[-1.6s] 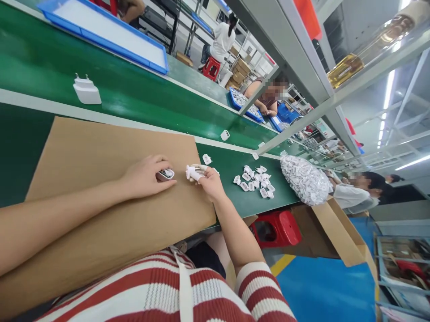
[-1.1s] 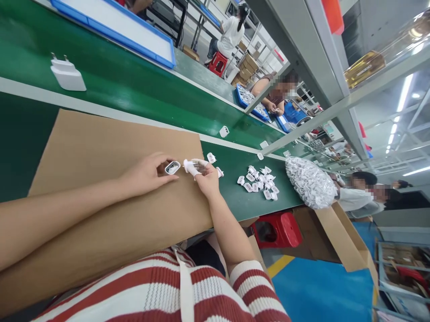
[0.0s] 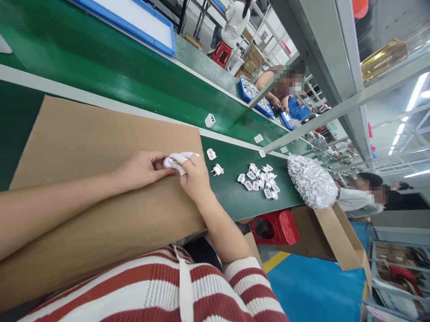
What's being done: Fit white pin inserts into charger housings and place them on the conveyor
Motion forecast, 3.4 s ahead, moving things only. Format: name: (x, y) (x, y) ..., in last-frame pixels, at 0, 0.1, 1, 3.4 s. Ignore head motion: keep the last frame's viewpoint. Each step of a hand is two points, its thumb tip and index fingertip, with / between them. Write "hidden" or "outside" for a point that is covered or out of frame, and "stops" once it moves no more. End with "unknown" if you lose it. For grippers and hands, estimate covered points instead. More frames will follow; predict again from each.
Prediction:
white charger housing: (169, 164) (169, 163) (172, 165) (85, 64)
white pin insert: (175, 161) (174, 160) (175, 160) (78, 47)
white pin insert: (212, 154) (212, 154) (212, 154) (191, 155)
left hand: (176, 169)/(173, 164) (176, 168)/(173, 165) (174, 169)/(166, 171) unknown
right hand: (182, 163)/(168, 155) (182, 163)/(168, 155) (182, 165)/(169, 156) (188, 153)/(190, 145)

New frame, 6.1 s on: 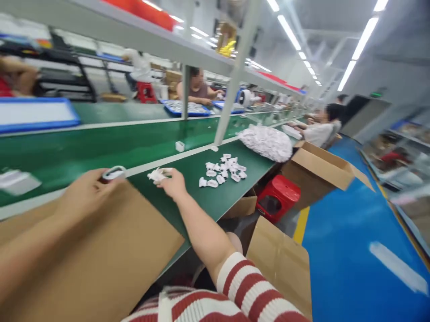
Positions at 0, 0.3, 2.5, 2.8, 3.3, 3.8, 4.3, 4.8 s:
white charger housing: (114, 174) hidden hidden (23, 161) stops
white pin insert: (157, 175) (138, 189) hidden (6, 175) stops
white charger housing: (180, 146) (180, 146) (180, 146) (180, 146) (91, 165) (83, 183) (94, 209) (98, 211)
white pin insert: (214, 148) (214, 148) (214, 148) (214, 148) (199, 153) (125, 202) (137, 195) (117, 205)
right hand: (156, 179)/(154, 173) (143, 190)/(143, 184) (224, 167)/(225, 163) (212, 155)/(213, 151) (198, 156)/(199, 150) (126, 207)/(121, 201) (132, 199)/(128, 194) (122, 207)/(110, 208)

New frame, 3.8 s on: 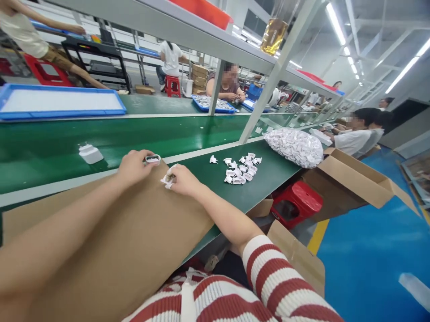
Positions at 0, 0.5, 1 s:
white charger housing: (153, 160) (161, 186) (163, 187)
left hand: (157, 162)/(151, 157) (161, 188)/(158, 184) (160, 188)/(159, 188)
right hand: (168, 186)/(165, 180) (171, 180)/(167, 176) (164, 185)/(154, 185)

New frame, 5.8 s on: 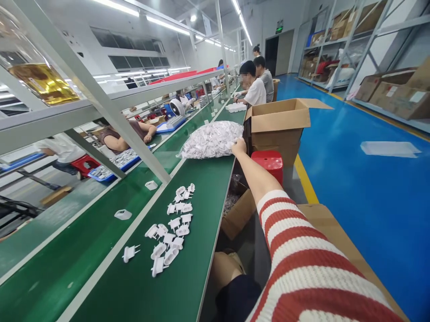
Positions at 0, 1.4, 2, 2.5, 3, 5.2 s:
clear bag of white pin inserts: (212, 140) (207, 166) (203, 163) (207, 171) (202, 175) (191, 171)
right hand: (233, 147)/(231, 144) (221, 186)/(214, 185) (210, 175)/(207, 171) (210, 182)/(209, 177) (210, 188)/(208, 177) (203, 192)/(200, 191)

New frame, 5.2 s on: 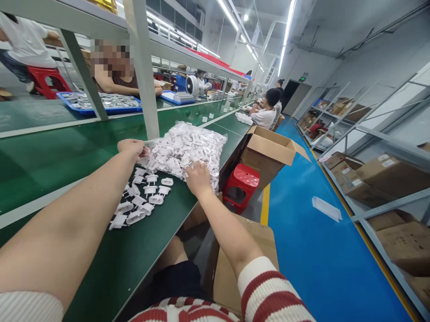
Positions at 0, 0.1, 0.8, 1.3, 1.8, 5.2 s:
clear bag of white pin inserts: (187, 150) (185, 151) (190, 162) (185, 156) (184, 152) (186, 162)
white pin insert: (85, 204) (85, 204) (85, 204) (85, 204) (85, 204) (49, 217)
left hand: (151, 139)/(148, 143) (148, 144)/(146, 145) (157, 183)/(158, 181) (155, 171)/(149, 172) (135, 150)/(133, 149) unknown
right hand: (189, 174)/(186, 171) (189, 174)/(186, 172) (175, 185)/(171, 182) (163, 184)/(164, 184) (165, 188)/(165, 189) (52, 225)/(55, 223)

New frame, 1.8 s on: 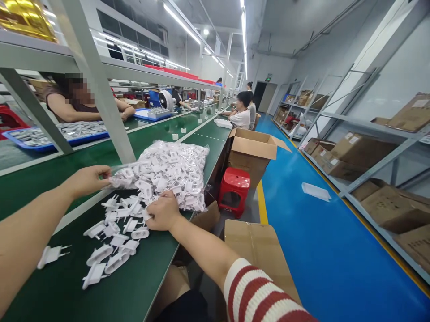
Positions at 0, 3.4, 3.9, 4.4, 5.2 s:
clear bag of white pin inserts: (168, 172) (171, 182) stops
white pin insert: (50, 256) outside outside outside outside
white charger housing: (96, 184) (96, 184) (26, 282) outside outside
right hand: (153, 215)/(154, 216) (7, 302)/(11, 298) unknown

